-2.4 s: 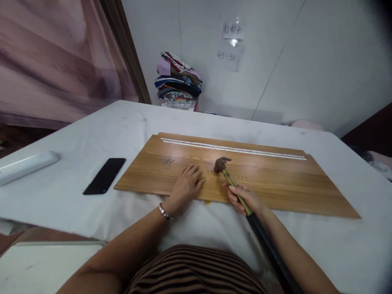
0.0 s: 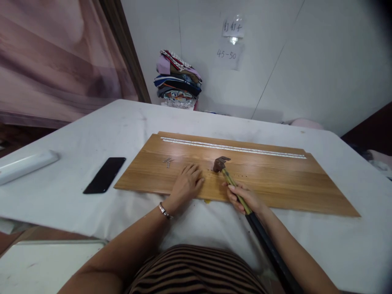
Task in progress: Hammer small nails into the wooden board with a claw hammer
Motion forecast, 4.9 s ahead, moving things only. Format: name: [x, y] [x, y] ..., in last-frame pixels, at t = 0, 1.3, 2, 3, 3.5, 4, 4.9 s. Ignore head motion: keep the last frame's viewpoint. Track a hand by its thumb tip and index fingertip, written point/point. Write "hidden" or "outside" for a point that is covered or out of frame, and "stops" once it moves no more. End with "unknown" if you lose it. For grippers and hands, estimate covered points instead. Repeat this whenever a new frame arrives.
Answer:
claw hammer with yellow and black handle: [247, 210] [248, 209] [249, 211] [239, 212] stops

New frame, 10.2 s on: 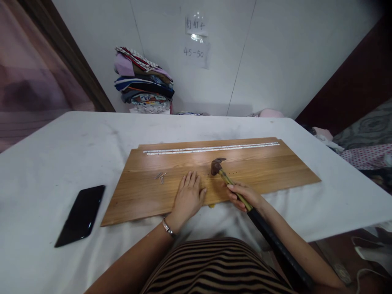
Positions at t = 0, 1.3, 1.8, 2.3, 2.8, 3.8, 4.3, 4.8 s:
claw hammer with yellow and black handle: [248, 207] [249, 207] [249, 207] [248, 207] [248, 206] [219, 172] [179, 178] [179, 203]
left hand: [204, 188]/[200, 177] [203, 188]/[200, 177] [203, 189]/[199, 177] [204, 188]/[199, 177] [204, 188]/[199, 177] [206, 144]/[212, 153] [199, 146]/[197, 153] [200, 173]/[200, 186]
right hand: [228, 186]/[223, 186] [228, 186]/[223, 186] [228, 186]/[223, 186] [228, 186]/[223, 186] [227, 185]/[223, 186] [211, 149]/[210, 149] [207, 165]/[201, 153] [249, 156]/[247, 155]

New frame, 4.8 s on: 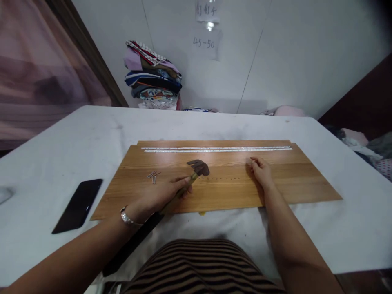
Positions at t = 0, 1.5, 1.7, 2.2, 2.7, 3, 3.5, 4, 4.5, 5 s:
claw hammer with yellow and black handle: [164, 208] [168, 215] stops
left hand: [191, 178]/[191, 191] [198, 180]/[195, 194] stops

